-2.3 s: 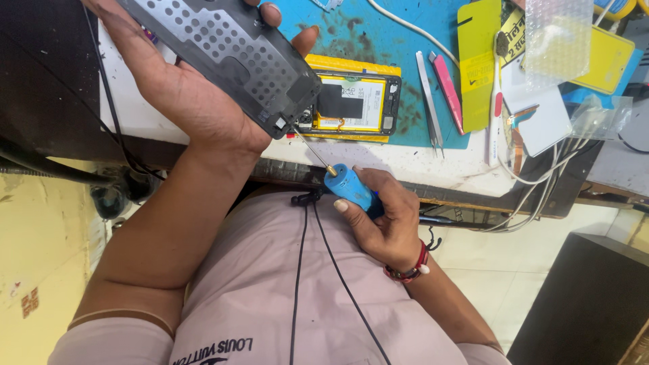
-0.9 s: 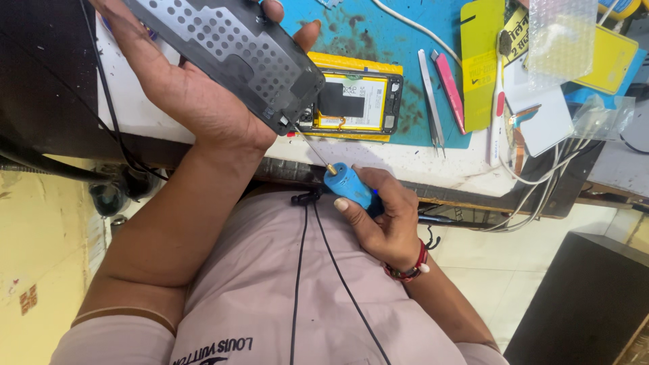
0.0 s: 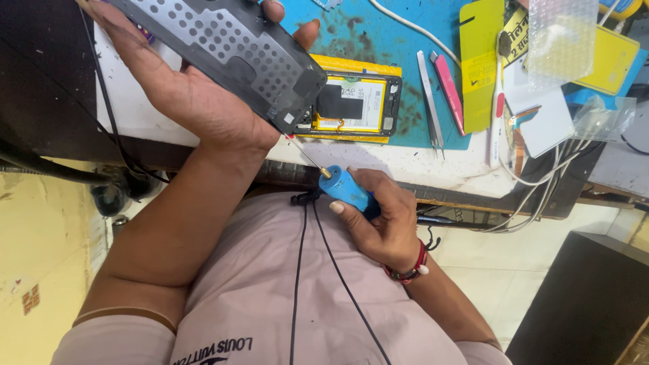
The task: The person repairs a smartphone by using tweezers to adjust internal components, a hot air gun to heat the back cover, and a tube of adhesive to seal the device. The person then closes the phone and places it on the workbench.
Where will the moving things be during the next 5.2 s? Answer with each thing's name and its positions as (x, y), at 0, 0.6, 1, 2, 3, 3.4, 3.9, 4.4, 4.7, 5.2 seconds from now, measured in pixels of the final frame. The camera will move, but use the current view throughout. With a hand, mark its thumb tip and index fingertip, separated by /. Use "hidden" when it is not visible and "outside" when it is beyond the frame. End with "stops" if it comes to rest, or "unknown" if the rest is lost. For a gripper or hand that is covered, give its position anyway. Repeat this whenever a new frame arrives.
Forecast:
black phone back cover: (233, 47) (279, 71) (278, 87) (290, 88) (303, 101) (324, 160) (282, 25) (269, 17) (259, 26) (254, 29)
blue rotary tool with metal rod: (345, 190) (332, 164) (338, 151) (345, 156) (376, 132) (434, 109) (411, 150) (368, 187) stops
left hand: (93, 27)/(225, 14) (183, 68)/(293, 22) (200, 95)/(282, 30) (220, 112)/(295, 33) (239, 100)/(326, 41) (289, 75)/(375, 135) (249, 37)/(356, 18) outside/(333, 4) (159, 12)/(322, 15) (152, 24)/(318, 19)
right hand: (335, 204)/(353, 179) (321, 179)/(344, 149) (325, 158)/(351, 126) (331, 167)/(357, 136) (361, 145)/(388, 119) (404, 130)/(433, 89) (393, 152)/(407, 121) (355, 196)/(382, 172) stops

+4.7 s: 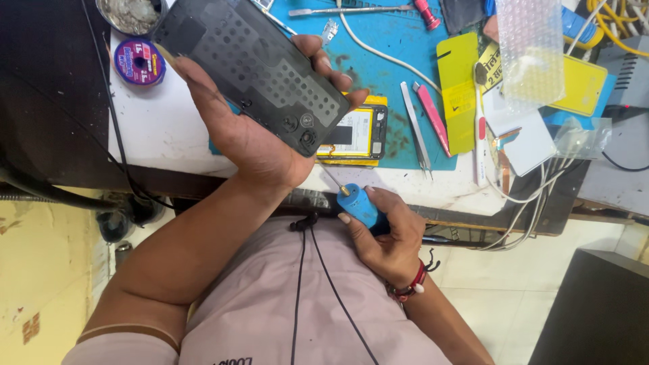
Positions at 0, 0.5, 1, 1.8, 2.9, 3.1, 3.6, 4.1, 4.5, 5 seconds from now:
black phone back cover: (251, 71) (247, 74) (226, 73) (224, 76) (247, 87) (256, 90) (257, 91) (260, 93) (261, 95) (272, 101)
blue rotary tool with metal rod: (359, 207) (359, 208) (360, 211) (354, 215) (348, 213) (345, 210) (342, 207) stops
left hand: (167, 63)/(306, 61) (161, 73)/(302, 64) (142, 77)/(285, 65) (139, 79)/(284, 64) (153, 84)/(297, 76) (163, 89)/(305, 82) (168, 92)/(305, 90) (175, 96)/(305, 93) (180, 99)/(308, 94) (204, 112)/(321, 105)
right hand: (345, 215)/(370, 193) (345, 217)/(369, 195) (348, 217)/(372, 197) (342, 224)/(364, 203) (334, 224)/(358, 199) (331, 221)/(356, 196) (327, 218)/(350, 191) (325, 219)/(347, 192) (324, 222)/(344, 192) (325, 217)/(347, 189)

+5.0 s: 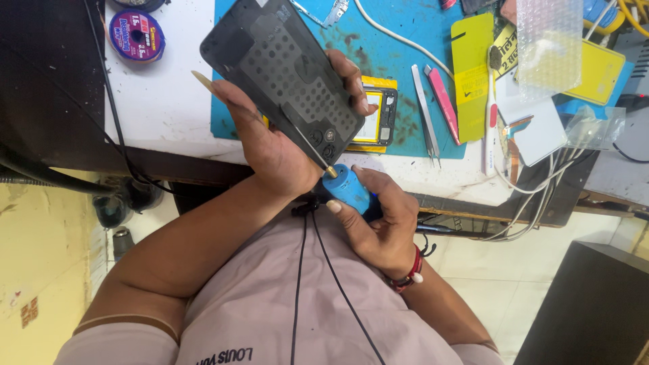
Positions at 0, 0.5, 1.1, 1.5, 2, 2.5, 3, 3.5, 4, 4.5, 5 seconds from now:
black phone back cover: (282, 79) (282, 80) (288, 81) (291, 84) (300, 91) (302, 90) (297, 87) (291, 87) (322, 103) (319, 106) (327, 104)
blue rotary tool with metal rod: (348, 191) (348, 197) (348, 195) (344, 189) (341, 188) (343, 190) (349, 196) (358, 210) (355, 183) (359, 178) (361, 184)
left hand: (208, 89)/(333, 84) (204, 86)/(334, 88) (201, 87)/(340, 87) (214, 89)/(344, 96) (229, 99)/(356, 110) (232, 95)/(359, 107) (223, 87)/(348, 105) (217, 79)/(343, 94) (254, 102)/(368, 122) (262, 113)/(368, 125) (266, 113)/(370, 123)
right hand: (333, 204)/(355, 175) (333, 209)/(356, 181) (333, 209)/(358, 179) (329, 203)/(354, 173) (325, 202)/(354, 170) (327, 204)/(356, 172) (332, 209)/(360, 177) (343, 221)/(368, 193) (340, 196)/(370, 168) (340, 188)/(370, 160) (342, 194)/(373, 166)

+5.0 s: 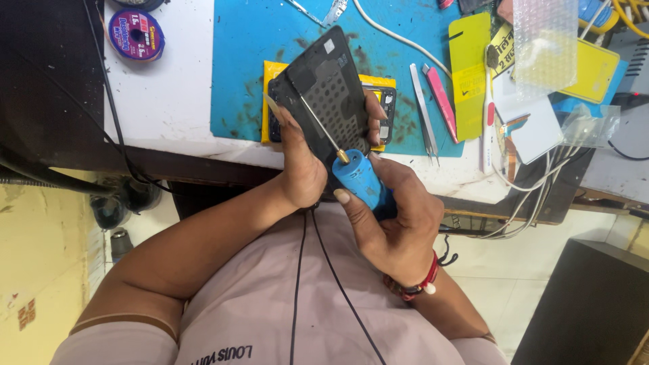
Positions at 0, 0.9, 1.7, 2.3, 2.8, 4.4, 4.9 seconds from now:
black phone back cover: (327, 101) (326, 104) (329, 104) (332, 103) (331, 102) (336, 85) (336, 85)
blue rotary tool with metal rod: (361, 181) (352, 182) (357, 181) (354, 181) (355, 179) (369, 162) (336, 185)
left hand: (267, 110)/(369, 121) (271, 113)/(373, 127) (272, 113)/(374, 123) (276, 108)/(376, 121) (278, 108)/(377, 123) (364, 158)/(351, 88) (356, 161)/(362, 138)
right hand: (342, 191)/(373, 163) (336, 197)/(363, 164) (339, 194)/(368, 165) (339, 196)/(361, 165) (338, 192)/(363, 162) (364, 199)/(387, 152) unknown

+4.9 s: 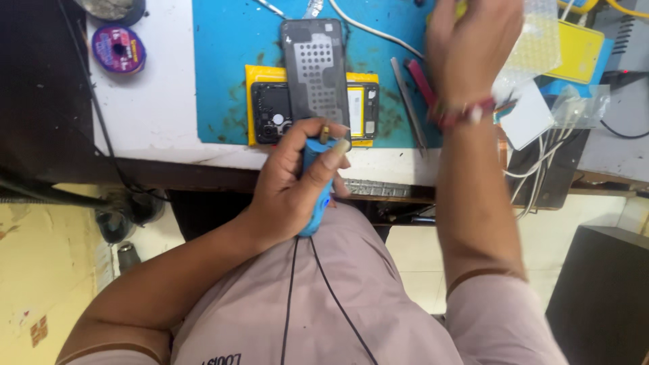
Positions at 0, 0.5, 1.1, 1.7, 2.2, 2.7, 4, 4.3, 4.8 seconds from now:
blue rotary tool with metal rod: (319, 180) (321, 177) (344, 161) (345, 175) (348, 169) (375, 181) (337, 178) (360, 181) (375, 222)
blue utility knife: hidden hidden (382, 157) (509, 53) (453, 45) stops
left hand: (336, 156)/(343, 133) (343, 160)/(350, 140) (365, 164)/(357, 135) (363, 178)/(357, 153) (367, 173)/(359, 149) (399, 193)/(395, 159) (347, 147)/(358, 134) (304, 157)/(308, 145) (266, 216)/(267, 208)

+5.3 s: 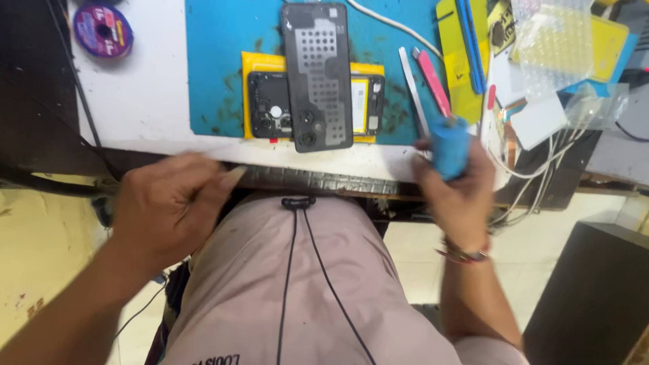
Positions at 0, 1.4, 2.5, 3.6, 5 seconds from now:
black phone back cover: (318, 77) (295, 127) (299, 133) stops
blue rotary tool with metal rod: (449, 150) (358, 173) (346, 181) (346, 186) (332, 200)
left hand: (234, 176)/(216, 188) (198, 60)/(309, 51) (209, 77)/(311, 62) (209, 77)/(314, 61) (193, 70)/(319, 67)
right hand: (420, 161)/(434, 141) (343, 188)/(369, 153) (331, 191)/(360, 166) (331, 197)/(360, 169) (317, 214)/(344, 183)

